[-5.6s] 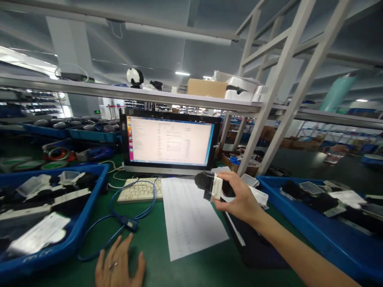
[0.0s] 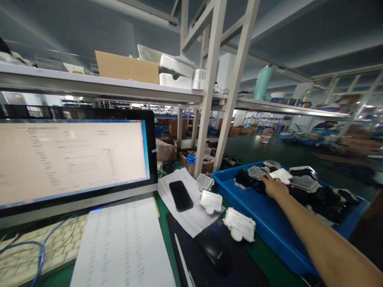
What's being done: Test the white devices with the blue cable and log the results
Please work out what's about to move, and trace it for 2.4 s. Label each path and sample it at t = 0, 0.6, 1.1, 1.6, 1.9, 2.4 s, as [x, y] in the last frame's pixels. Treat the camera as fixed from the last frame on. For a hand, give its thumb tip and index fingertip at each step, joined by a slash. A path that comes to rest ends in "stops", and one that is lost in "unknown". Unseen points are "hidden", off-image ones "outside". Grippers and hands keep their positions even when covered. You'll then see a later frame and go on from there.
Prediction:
white and black device with clear lid: [261, 186] [246, 181] outside outside outside outside
right hand: [266, 183]/[258, 177] [255, 172]/[253, 171] outside/[108, 251] outside/[62, 285] outside outside

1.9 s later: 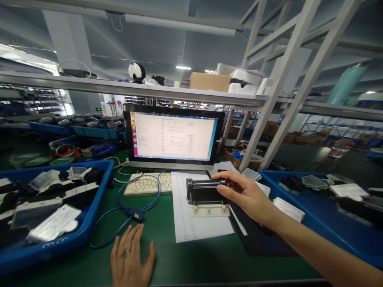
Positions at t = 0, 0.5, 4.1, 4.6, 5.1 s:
white and black device with clear lid: [208, 197] [168, 225] [157, 208] [158, 207] [159, 211]
right hand: [218, 186]/[212, 179] [170, 201]/[173, 207] [158, 227]/[159, 210] [158, 226]/[159, 210] [159, 230]/[159, 215]

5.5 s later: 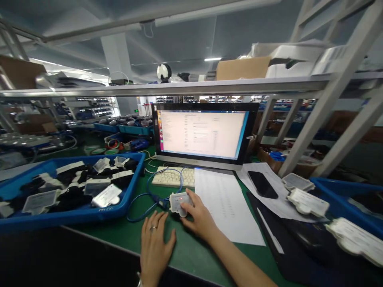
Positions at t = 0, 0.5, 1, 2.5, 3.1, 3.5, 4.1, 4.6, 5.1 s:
blue cable: [157, 199] [157, 199] [157, 199] [156, 194] [156, 197] [156, 189] [172, 189] [174, 193] [175, 195]
black computer mouse: [308, 241] [308, 241] [308, 241] [308, 241] [308, 241] [308, 241] [308, 241] [312, 242] [299, 236]
left hand: [170, 229]/[168, 215] [170, 232]/[168, 215] [170, 233]/[168, 214] [166, 196]/[159, 197] [158, 196]/[155, 197] [166, 196]/[164, 189] [177, 197]/[175, 186] [177, 203]/[176, 191] [176, 204]/[177, 195]
right hand: [184, 217]/[180, 207] [184, 216]/[180, 207] [184, 216]/[180, 207] [184, 216]/[181, 199] [184, 216]/[181, 199] [184, 216]/[181, 199] [255, 233]/[254, 208] [298, 234]/[296, 224] [291, 234]/[288, 220]

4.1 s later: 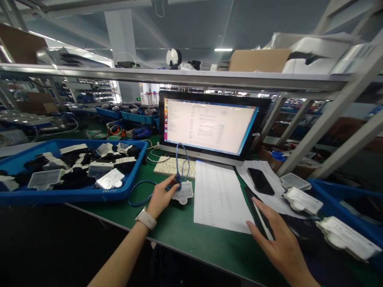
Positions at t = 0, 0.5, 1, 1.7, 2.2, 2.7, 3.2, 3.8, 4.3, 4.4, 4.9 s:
blue cable: [175, 178] [177, 182] [178, 184] stops
black computer mouse: [303, 239] [304, 236] [292, 230] stops
left hand: [180, 185]/[178, 175] [179, 190]/[178, 180] [178, 192]/[179, 184] stops
right hand: [253, 223]/[255, 201] [293, 228]/[291, 219] [284, 228]/[283, 216] stops

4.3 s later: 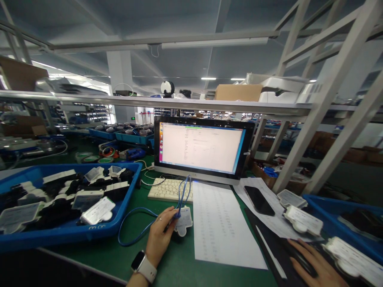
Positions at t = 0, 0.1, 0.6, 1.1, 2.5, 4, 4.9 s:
blue cable: [176, 212] [176, 212] [176, 212] [175, 212] [176, 213] [177, 213] [163, 205]
left hand: [174, 220]/[179, 212] [174, 220]/[178, 212] [174, 220]/[177, 213] [174, 220]/[177, 213] [174, 221]/[177, 214] [174, 221]/[177, 214] [169, 214]/[166, 208]

